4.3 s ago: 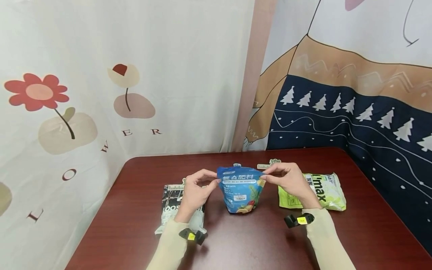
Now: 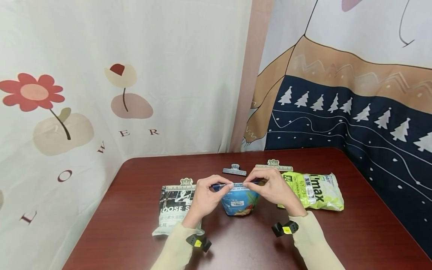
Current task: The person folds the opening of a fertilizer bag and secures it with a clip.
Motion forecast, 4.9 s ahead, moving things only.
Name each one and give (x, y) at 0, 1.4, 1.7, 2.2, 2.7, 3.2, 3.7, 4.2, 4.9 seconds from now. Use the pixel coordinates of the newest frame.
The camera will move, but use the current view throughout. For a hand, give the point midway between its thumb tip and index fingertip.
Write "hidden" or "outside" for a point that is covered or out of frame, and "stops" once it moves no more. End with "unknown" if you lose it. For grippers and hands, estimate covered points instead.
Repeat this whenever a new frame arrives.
left hand: (227, 185) (220, 186) (218, 187) (216, 187) stops
right hand: (238, 185) (243, 185) (246, 185) (249, 184) (252, 186) (253, 186) (250, 177) (241, 173) (234, 168)

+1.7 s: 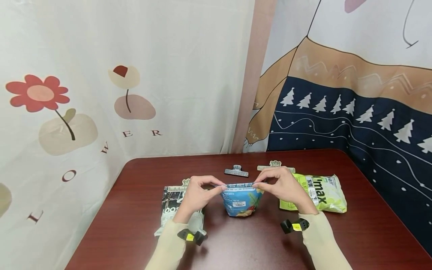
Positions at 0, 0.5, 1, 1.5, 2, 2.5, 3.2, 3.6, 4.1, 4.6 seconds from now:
right hand: (248, 186) (251, 185) (254, 187) (255, 187) (252, 178) (243, 174) (236, 169) (234, 167) (233, 169) (232, 170)

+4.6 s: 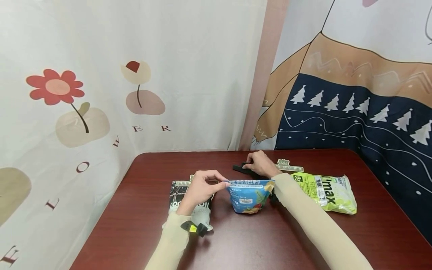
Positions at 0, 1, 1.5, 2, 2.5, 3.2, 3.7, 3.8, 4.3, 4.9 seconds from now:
black bag clip: (244, 169) (246, 168) (248, 166) (254, 162) (258, 160) (259, 161) (255, 164) (254, 165) (249, 171) (246, 178)
right hand: (240, 167) (240, 165) (243, 164) (249, 158) (254, 156) (255, 156) (250, 161) (249, 162) (245, 169) (240, 177)

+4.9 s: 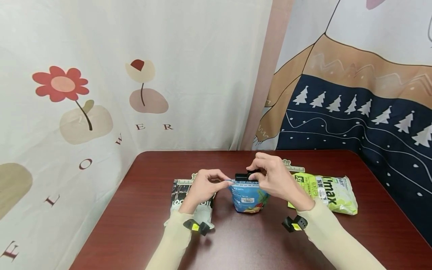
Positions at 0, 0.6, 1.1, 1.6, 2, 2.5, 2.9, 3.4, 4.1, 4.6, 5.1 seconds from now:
blue fertilizer bag: (250, 197) (249, 197) (249, 197) (250, 197) (250, 197) (250, 197) (250, 197) (247, 198) (245, 203) (243, 204) (242, 207)
black bag clip: (249, 177) (247, 180) (248, 180) (250, 180) (251, 180) (251, 180) (251, 178) (249, 176) (245, 177) (243, 179) (242, 183)
right hand: (242, 176) (240, 180) (240, 181) (247, 179) (260, 182) (261, 185) (262, 184) (259, 184) (253, 183) (251, 184) (250, 189)

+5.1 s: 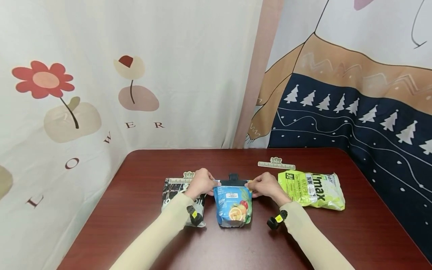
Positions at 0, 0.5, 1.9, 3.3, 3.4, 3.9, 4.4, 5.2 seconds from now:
lime green fertilizer bag: (311, 189) (311, 189) (311, 189) (310, 190) (310, 190) (311, 189) (310, 187) (299, 187)
left hand: (213, 186) (213, 187) (258, 185) (294, 205) (294, 205) (292, 203) (289, 192) (276, 173)
right hand: (242, 187) (243, 190) (277, 168) (291, 174) (292, 174) (293, 172) (296, 166) (307, 171)

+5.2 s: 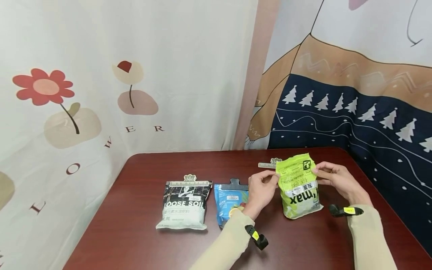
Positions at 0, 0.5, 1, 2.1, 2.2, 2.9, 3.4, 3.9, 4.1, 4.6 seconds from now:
lime green fertilizer bag: (298, 187) (299, 189) (297, 190) (297, 191) (297, 191) (297, 195) (296, 198) stops
left hand: (276, 174) (275, 176) (272, 178) (278, 180) (277, 180) (276, 185) (277, 185) (290, 187) (294, 186) (295, 188)
right hand: (307, 172) (320, 184) (317, 185) (312, 181) (312, 179) (311, 185) (312, 185) (303, 186) (299, 186) (298, 188)

